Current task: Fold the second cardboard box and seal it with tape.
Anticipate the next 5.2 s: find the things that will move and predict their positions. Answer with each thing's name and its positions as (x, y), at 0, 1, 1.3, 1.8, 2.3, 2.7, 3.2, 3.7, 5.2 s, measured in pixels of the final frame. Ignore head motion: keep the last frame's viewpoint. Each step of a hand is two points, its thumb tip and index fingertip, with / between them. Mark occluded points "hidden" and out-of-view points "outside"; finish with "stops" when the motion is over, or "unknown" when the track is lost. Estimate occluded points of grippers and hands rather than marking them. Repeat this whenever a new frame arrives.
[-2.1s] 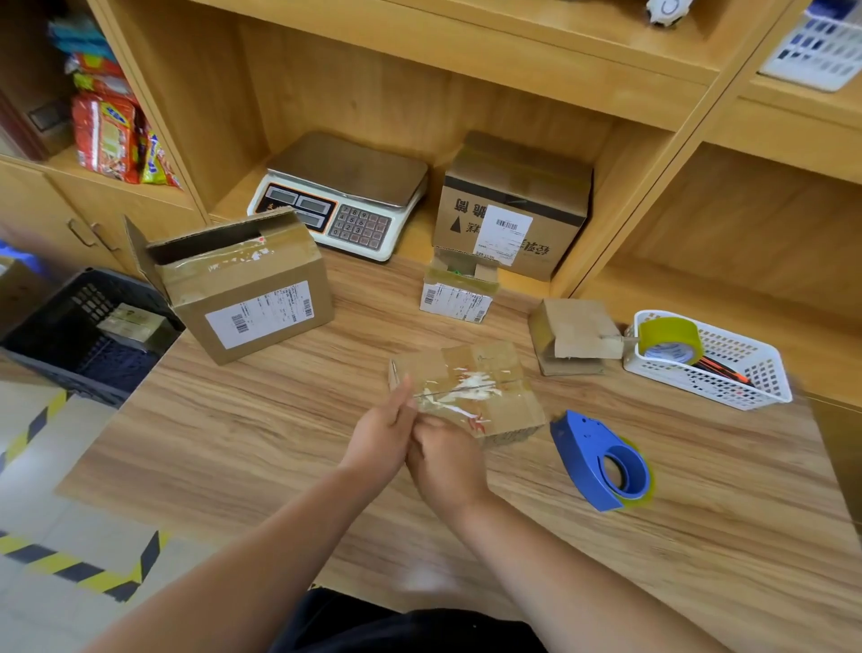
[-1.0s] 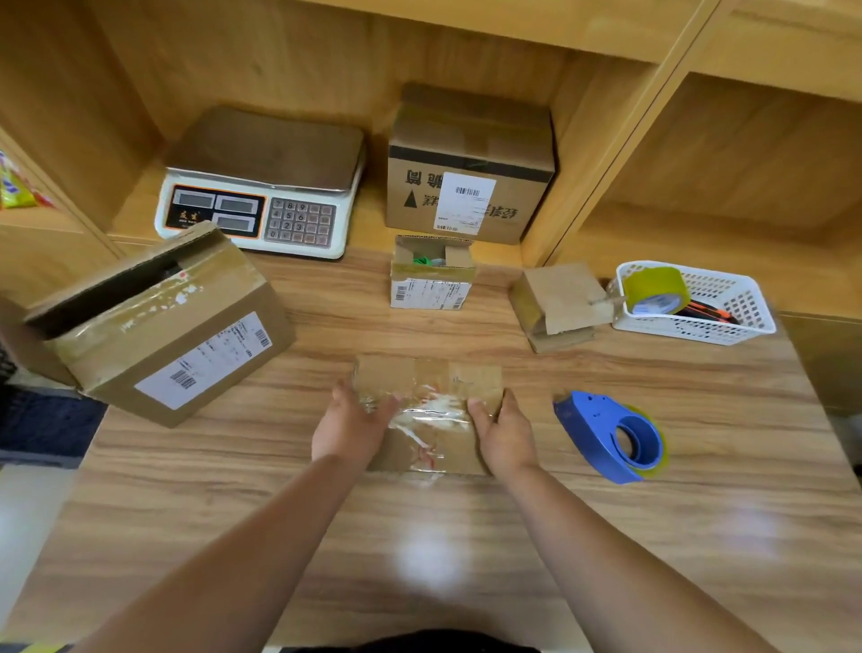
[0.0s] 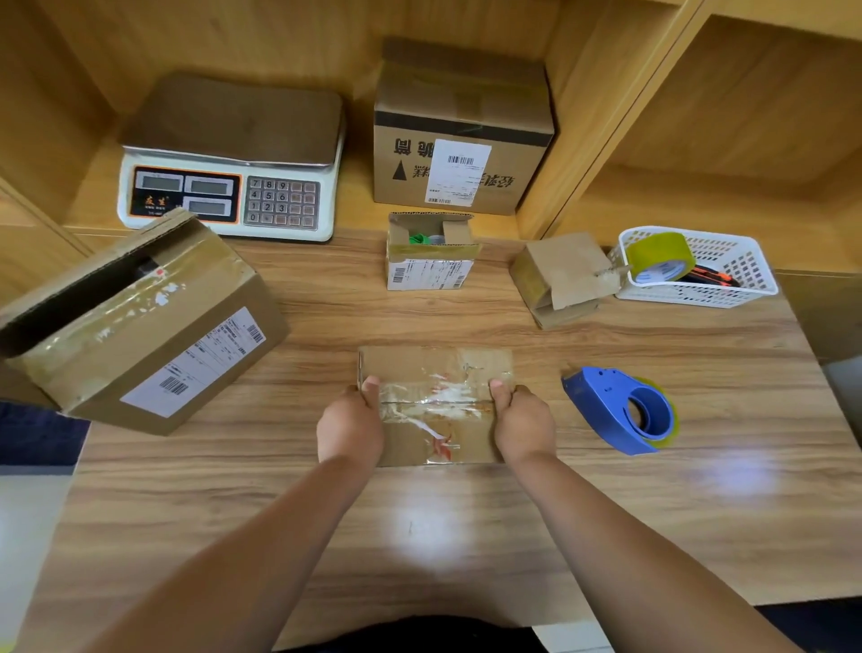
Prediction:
flat taped cardboard box with shipping label: (436, 405) (465, 391) (471, 407) (454, 426) (450, 423) (448, 425) (450, 428) (451, 434) (458, 423)
left hand: (364, 373)/(363, 405) (406, 468)/(390, 405) (401, 455)/(390, 423) (414, 447)/(373, 437) (442, 402)/(348, 387) (384, 401)/(357, 397) (455, 493)/(432, 445) (404, 525)/(397, 450) (424, 477)/(406, 416)
right hand: (500, 378)/(505, 406) (533, 377)/(524, 379) (520, 423)/(528, 402) (490, 430)/(518, 406) (462, 394)/(523, 370) (506, 385)/(519, 371) (471, 464)/(458, 426) (509, 459)/(494, 429) (485, 451)/(480, 407)

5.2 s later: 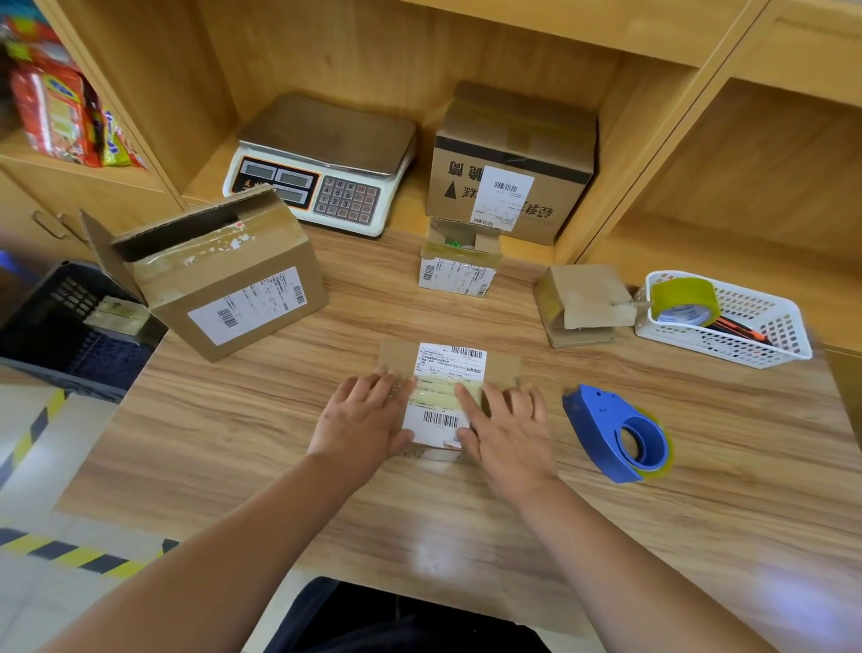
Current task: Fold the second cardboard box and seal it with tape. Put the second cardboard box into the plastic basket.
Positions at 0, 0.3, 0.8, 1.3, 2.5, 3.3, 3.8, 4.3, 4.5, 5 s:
flat taped cardboard box with shipping label: (446, 399) (447, 397) (449, 400) (405, 416) outside outside outside (39, 323) (62, 339) (80, 347)
left hand: (406, 438)/(403, 382) (410, 432)/(399, 383) (409, 418)/(381, 368) (356, 457)/(333, 425) outside outside outside (6, 320)/(9, 324) (39, 342)/(37, 335) (59, 356)/(64, 345)
right hand: (463, 425)/(470, 391) (488, 431)/(505, 405) (495, 425)/(519, 393) (449, 442)/(482, 387) outside outside outside (63, 333)/(83, 331) (82, 345)/(98, 345) (90, 354)/(111, 354)

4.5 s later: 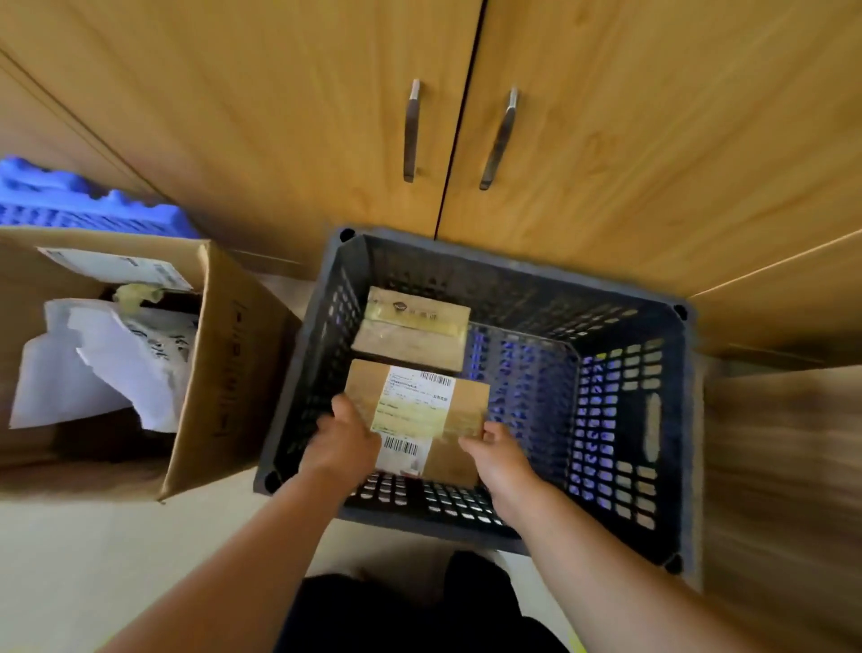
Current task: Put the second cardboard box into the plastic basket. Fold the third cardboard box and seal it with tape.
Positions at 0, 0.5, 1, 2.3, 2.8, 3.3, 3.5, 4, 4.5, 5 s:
flat taped cardboard box with shipping label: (414, 421) (399, 413) (409, 403) stops
left hand: (366, 432)/(344, 408) (371, 436)/(352, 402) (415, 406)/(422, 386) unknown
right hand: (462, 435)/(472, 423) (433, 430)/(448, 416) (470, 426)/(467, 403) unknown

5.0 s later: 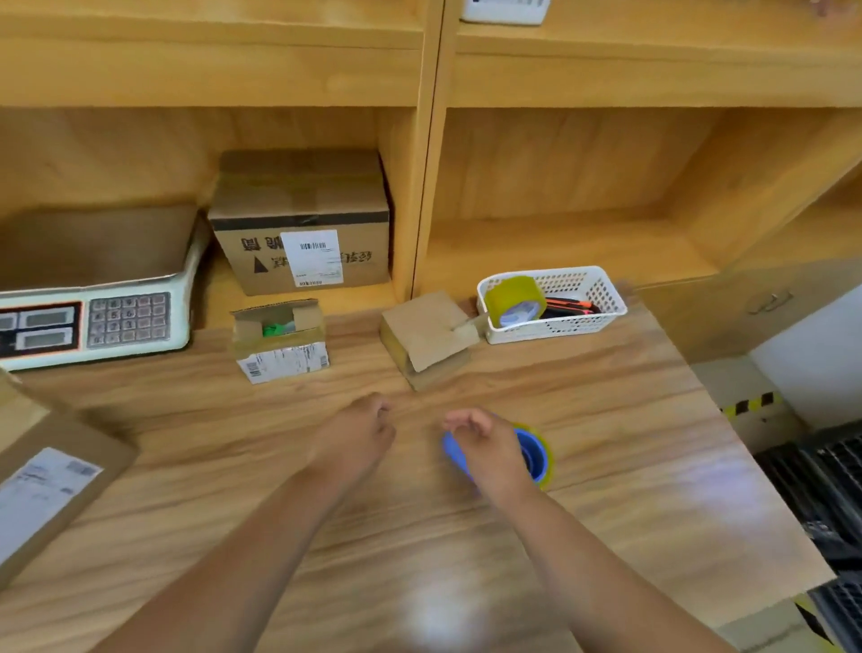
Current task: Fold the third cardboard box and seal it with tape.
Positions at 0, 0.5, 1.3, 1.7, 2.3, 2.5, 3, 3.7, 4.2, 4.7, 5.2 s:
small cardboard box with yellowish tape: (427, 341) (431, 331) (415, 370) (390, 414) (356, 500) (360, 500) (349, 516) (360, 521) (365, 516) (371, 493) (376, 486)
left hand: (386, 416)/(393, 399) (419, 358)/(421, 307) (389, 394)/(393, 351) (335, 415)/(337, 397) (308, 510)/(291, 486) (357, 545)/(269, 483) (298, 520)/(290, 497) (327, 539)/(345, 505) (330, 524)/(348, 520) (329, 518)/(322, 497) (335, 498)/(329, 493)
right hand: (459, 431)/(443, 423) (487, 376)/(475, 366) (464, 382)/(467, 357) (437, 379)/(431, 377) (389, 455)/(380, 444) (388, 447)/(379, 438) (363, 489)/(353, 484) (410, 497)/(408, 461) (373, 515)/(373, 492) (367, 531)/(361, 460) (385, 508)/(363, 442)

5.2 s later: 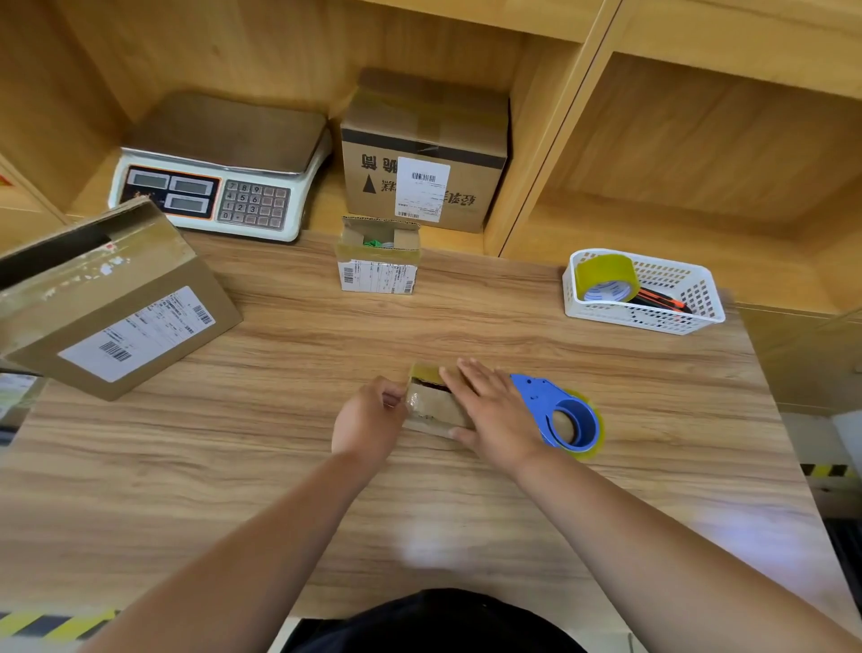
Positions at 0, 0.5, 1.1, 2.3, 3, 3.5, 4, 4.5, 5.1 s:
small cardboard box with yellowish tape: (439, 404) (441, 402) (434, 406) (424, 399) (422, 409) (427, 412) (438, 387) (435, 361) (431, 362)
left hand: (407, 399)/(403, 393) (422, 401)/(411, 350) (415, 407)/(418, 348) (413, 462)/(425, 407) (392, 379)/(402, 381) (411, 383)/(408, 376) (395, 378)/(375, 362) (375, 384)/(395, 363) (383, 384)/(384, 338)
right hand: (447, 421)/(442, 360) (453, 418)/(453, 362) (444, 453)/(445, 385) (461, 389)/(450, 395) (465, 419)/(437, 352) (445, 435)/(425, 345) (442, 407)/(469, 336) (455, 353)/(464, 363) (473, 329)/(459, 379)

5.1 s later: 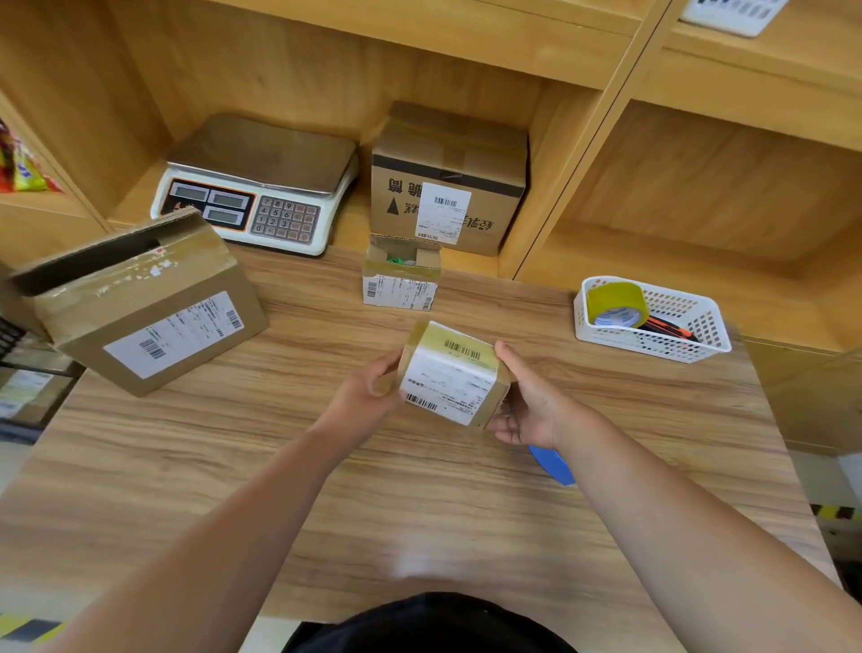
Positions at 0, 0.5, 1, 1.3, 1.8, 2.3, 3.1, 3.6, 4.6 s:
small cardboard box with yellowish tape: (453, 373) (441, 377) (438, 384) (441, 389) (450, 386) (439, 393) (428, 397) (430, 396) (430, 405)
blue tape dispenser: (552, 452) (552, 452) (552, 452) (552, 452) (552, 452) (552, 452) (552, 452) (552, 452) (575, 427)
left hand: (407, 392)/(409, 348) (425, 392)/(395, 355) (396, 362)/(402, 356) (394, 370)/(402, 356) (401, 371)/(409, 382) (409, 384)/(391, 387) (408, 412)/(381, 375) (404, 398)/(397, 405) (360, 389)/(366, 384)
right hand: (493, 344)/(478, 392) (481, 348)/(462, 406) (478, 364)/(476, 402) (474, 377)/(474, 407) (465, 417)/(497, 368) (453, 444)/(488, 383) (462, 435)/(471, 424) (458, 434)/(464, 420) (548, 446)/(565, 437)

